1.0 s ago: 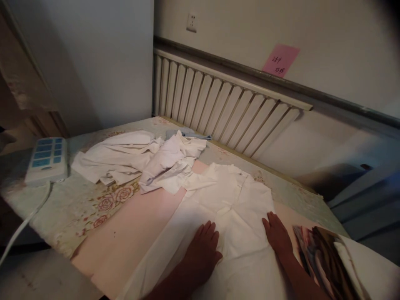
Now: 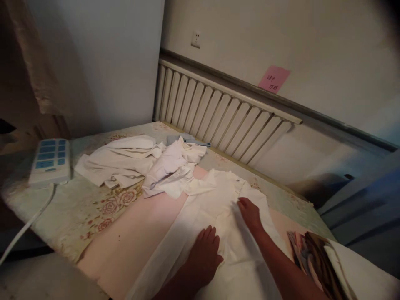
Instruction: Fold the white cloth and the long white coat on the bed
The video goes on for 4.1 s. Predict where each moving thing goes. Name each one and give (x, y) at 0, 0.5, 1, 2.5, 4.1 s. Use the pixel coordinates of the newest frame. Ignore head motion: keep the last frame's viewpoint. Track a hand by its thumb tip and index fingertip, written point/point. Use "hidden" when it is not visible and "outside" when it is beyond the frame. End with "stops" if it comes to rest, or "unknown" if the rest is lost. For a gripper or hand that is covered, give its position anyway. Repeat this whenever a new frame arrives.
long white coat: (222, 238) (225, 228) (217, 230) (229, 242) (238, 254)
right hand: (240, 202)/(238, 200) (170, 199)/(171, 193) (206, 172)/(203, 168) (343, 210)/(339, 208) (377, 186)/(364, 184)

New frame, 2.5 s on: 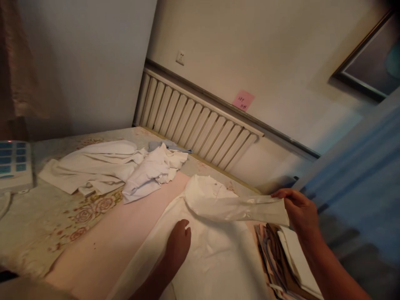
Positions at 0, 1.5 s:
long white coat: (206, 238) (214, 247)
left hand: (187, 228)/(190, 224) (178, 262)/(179, 257)
right hand: (281, 199)/(279, 198) (300, 182)/(294, 181)

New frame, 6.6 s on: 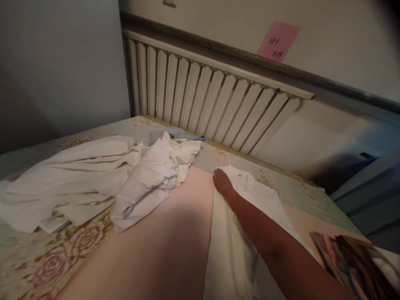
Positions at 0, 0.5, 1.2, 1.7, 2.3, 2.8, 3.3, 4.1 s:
long white coat: (236, 242) (240, 250) (249, 268) (249, 268) (249, 268) (249, 268) (249, 268) (254, 274)
right hand: (214, 175)/(214, 170) (260, 227)/(250, 216) outside outside outside outside outside outside

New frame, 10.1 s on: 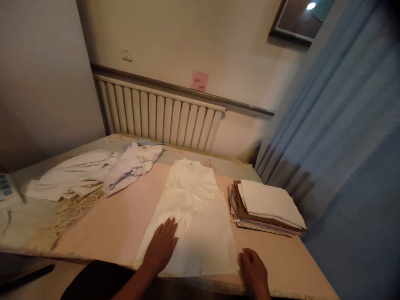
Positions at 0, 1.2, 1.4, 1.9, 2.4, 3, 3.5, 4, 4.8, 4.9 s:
long white coat: (191, 212) (191, 212) (191, 212) (190, 211) (181, 209) stops
left hand: (175, 237)/(178, 224) (175, 238)/(178, 225) (175, 237)/(179, 224) (175, 237)/(178, 224) (174, 237)/(178, 224) (173, 237)/(177, 225) (168, 228)/(170, 230) (173, 243)/(173, 242) (167, 254)/(169, 249) (167, 254)/(169, 249)
right hand: (243, 253)/(244, 251) (228, 247)/(229, 252) (228, 246)/(229, 252) (228, 241)/(226, 239) (181, 234)/(176, 227) (194, 243)/(190, 240) (214, 247)/(209, 246) stops

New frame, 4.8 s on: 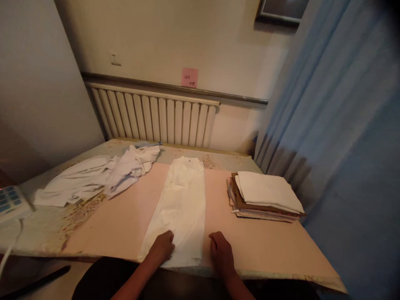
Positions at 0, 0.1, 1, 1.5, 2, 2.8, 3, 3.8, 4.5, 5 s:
left hand: (169, 248)/(171, 243) (169, 247)/(171, 243) (170, 247)/(171, 243) (175, 236)/(173, 244) (177, 245)/(175, 249) (180, 250)/(176, 254) (180, 253)/(178, 255) (185, 239)/(180, 247) (178, 253)/(178, 258) (177, 253)/(177, 256)
right hand: (214, 240)/(209, 239) (214, 240)/(209, 239) (213, 241)/(209, 240) (214, 240)/(209, 239) (214, 241)/(209, 240) (214, 241)/(209, 240) (214, 242)/(209, 240) (194, 258)/(198, 237) (211, 264)/(206, 257) (210, 266)/(206, 266)

